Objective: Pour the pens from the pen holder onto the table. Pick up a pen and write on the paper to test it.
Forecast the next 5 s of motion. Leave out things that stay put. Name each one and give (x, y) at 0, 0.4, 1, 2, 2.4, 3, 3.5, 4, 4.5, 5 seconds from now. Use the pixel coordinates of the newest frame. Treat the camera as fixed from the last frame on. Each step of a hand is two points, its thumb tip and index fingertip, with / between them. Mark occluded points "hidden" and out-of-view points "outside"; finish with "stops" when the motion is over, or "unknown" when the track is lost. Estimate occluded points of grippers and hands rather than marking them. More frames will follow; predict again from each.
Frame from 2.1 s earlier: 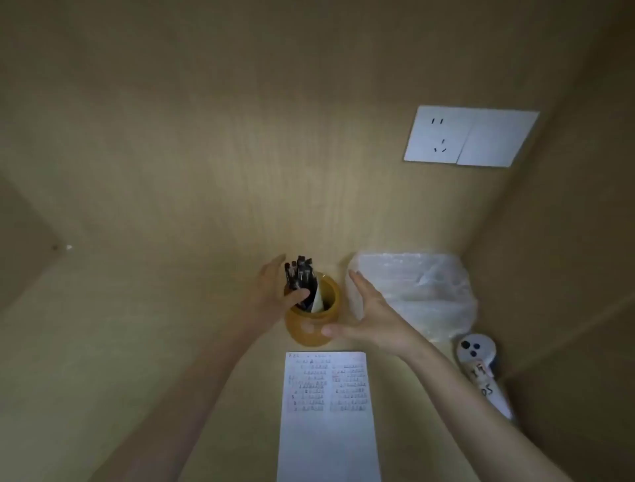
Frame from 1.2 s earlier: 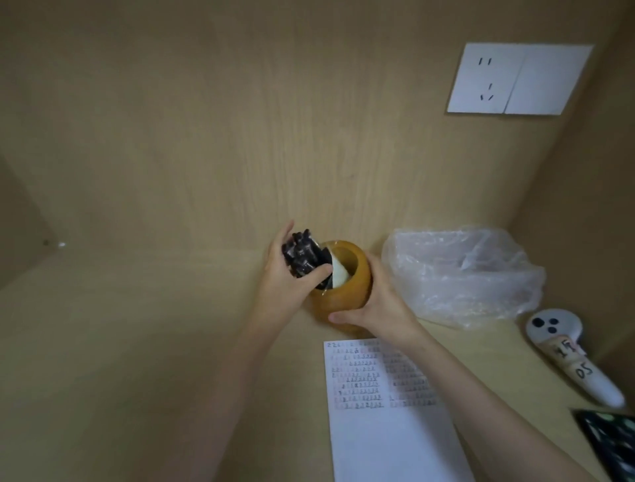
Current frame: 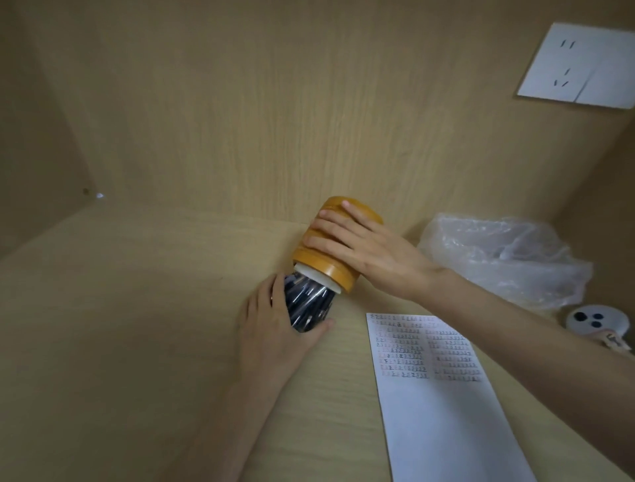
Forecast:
orange bamboo pen holder: (335, 244) (364, 215) (397, 248) (399, 255) stops
bunch of pens: (309, 301) (300, 293) (287, 291) (267, 294) stops
clear pen with black grip: hidden hidden hidden (357, 292) (415, 314) (490, 312) (460, 342) (471, 361) (465, 359) (462, 358)
red pen with black grip: hidden hidden (327, 311) (356, 322) stops
white paper with writing: (440, 396) (440, 396) (440, 396) (440, 396) (440, 396) (445, 409) (451, 407) (454, 403) stops
left hand: (334, 323)/(284, 269) (315, 319)/(274, 282) (320, 326)/(299, 306) (339, 305)/(334, 294) (396, 321)/(394, 324) (408, 366)/(400, 349) (416, 396)/(403, 337) stops
right hand: (346, 252)/(309, 234) (387, 228)/(343, 196) (372, 259)/(417, 224) (391, 297)/(384, 290) (417, 306)/(406, 308) (486, 295)/(493, 318) (436, 316)/(418, 332) (413, 333)/(430, 367) (416, 346)/(424, 375) (412, 349)/(422, 376)

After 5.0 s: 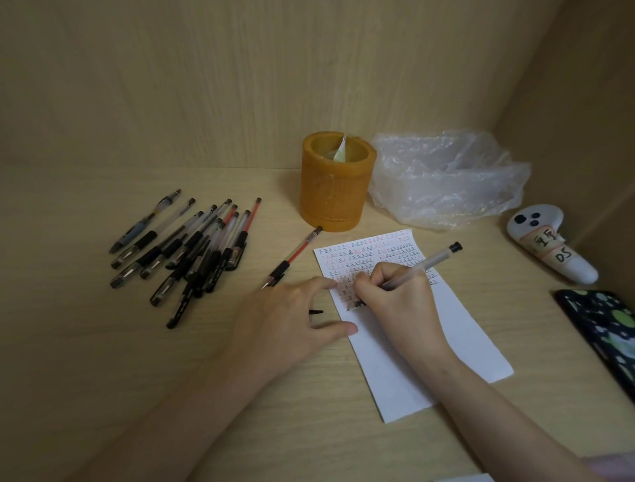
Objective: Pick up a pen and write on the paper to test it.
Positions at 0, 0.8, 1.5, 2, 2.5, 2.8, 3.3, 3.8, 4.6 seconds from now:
clear pen with black grip: (407, 275) (409, 276) (409, 278) (443, 271) (431, 265) (433, 262) (402, 268) (391, 270) (383, 267)
left hand: (364, 322)/(343, 270) (363, 322)/(343, 270) (365, 323)/(344, 269) (361, 320)/(342, 268) (355, 307)/(344, 266) (320, 280)/(331, 243) (345, 299)/(345, 232) (345, 296)/(350, 247) (340, 287)/(349, 284)
right hand: (356, 276)/(367, 302) (358, 277)/(369, 301) (359, 282)/(372, 302) (396, 235)/(387, 257) (378, 245)/(395, 274) (406, 230)/(395, 257) (374, 246)/(385, 274) (358, 267)/(359, 270) (355, 269)/(359, 271)

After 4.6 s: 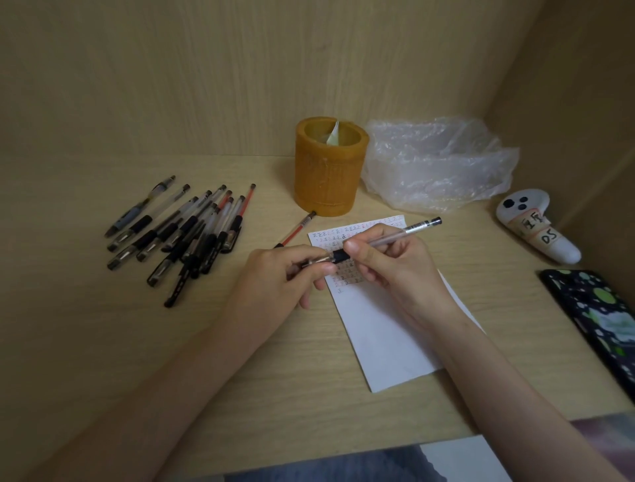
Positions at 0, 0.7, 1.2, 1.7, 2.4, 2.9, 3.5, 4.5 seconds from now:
clear pen with black grip: (373, 242) (385, 209) (357, 220) (350, 217) stops
red pen with black grip: (290, 237) (288, 242) (283, 243) (301, 205) (366, 241) (406, 247) (399, 252) (400, 253)
left hand: (333, 266)/(342, 262) (295, 238)/(293, 233) (287, 254)/(276, 236) (276, 226)/(279, 210) (347, 258)/(345, 261) (353, 298)/(337, 264) stops
right hand: (347, 247)/(351, 249) (364, 204)/(370, 216) (353, 221)/(347, 227) (388, 213)/(375, 212) (339, 240)/(342, 253) (352, 236)/(372, 261) (359, 252)/(370, 275) (361, 253)/(373, 275)

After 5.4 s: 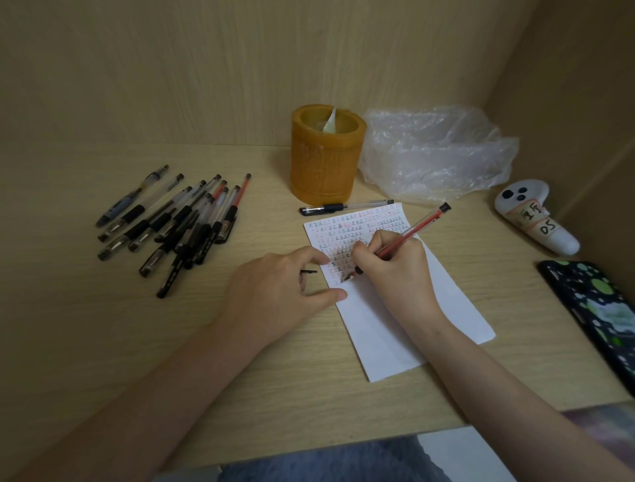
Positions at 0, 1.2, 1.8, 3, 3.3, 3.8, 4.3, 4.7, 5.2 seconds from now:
red pen with black grip: (397, 242) (403, 227) (370, 233) (345, 212) stops
red pen with black grip: (233, 209) (233, 209) (233, 209) (235, 200) (233, 203) (242, 217) (320, 211) (350, 223) (354, 232)
left hand: (352, 288)/(333, 255) (312, 247)/(321, 209) (326, 258)/(340, 205) (241, 234)/(249, 209) (236, 236)/(243, 206) (230, 233)/(226, 219) (291, 223)/(305, 203) (322, 249)/(330, 240) (338, 249)/(331, 245)
right hand: (355, 245)/(370, 267) (370, 209)/(384, 232) (338, 220)/(355, 241) (359, 204)/(346, 225) (389, 199)/(370, 211) (375, 213)/(357, 227) (338, 214)/(321, 226) (344, 221)/(335, 231) (350, 229)/(341, 237)

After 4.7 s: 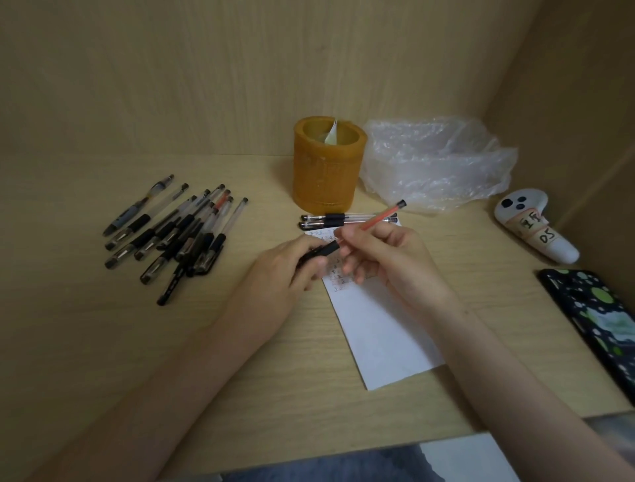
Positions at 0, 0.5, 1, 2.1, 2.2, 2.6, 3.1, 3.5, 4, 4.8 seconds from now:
red pen with black grip: (351, 234) (355, 242) (415, 243) (398, 248) (399, 247) (398, 249) (399, 248) (398, 249) (399, 248) (404, 238)
left hand: (324, 259)/(331, 249) (339, 258)/(333, 254) (347, 297)/(331, 264) (349, 298)/(330, 266) (349, 298)/(330, 266) (348, 297)/(330, 267) (350, 298)/(331, 265) (349, 298)/(332, 267) (350, 297)/(333, 265) (317, 261)/(329, 219)
right hand: (345, 230)/(337, 241) (351, 238)/(342, 246) (368, 224)/(368, 251) (357, 253)/(371, 274) (359, 252)/(372, 274) (357, 253)/(372, 274) (359, 255)/(377, 274) (356, 255)/(374, 276) (359, 256)/(379, 274) (374, 214)/(372, 237)

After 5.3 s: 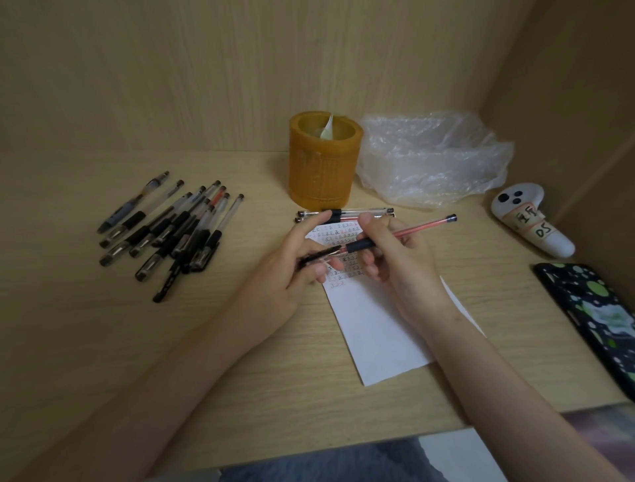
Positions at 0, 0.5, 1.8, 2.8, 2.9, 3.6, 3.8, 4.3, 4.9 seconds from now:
red pen with black grip: (379, 240) (359, 229) (354, 225) stops
clear pen with black grip: hidden hidden (224, 208) (353, 236) (352, 237) (354, 241) (365, 251) (406, 242) (404, 246)
left hand: (325, 265)/(335, 211) (317, 254)/(322, 239) (230, 245)/(245, 221) (326, 251)/(333, 251) (325, 251)/(330, 254) (339, 255)/(340, 259) (348, 262)/(335, 253) (350, 297)/(327, 261) (349, 298)/(326, 261)
right hand: (359, 216)/(370, 241) (340, 233)/(332, 237) (372, 224)/(353, 230) (356, 223)/(336, 230) (357, 225)/(335, 233) (363, 224)/(346, 233) (346, 248)/(363, 251) (351, 230)/(378, 258) (364, 245)/(378, 266)

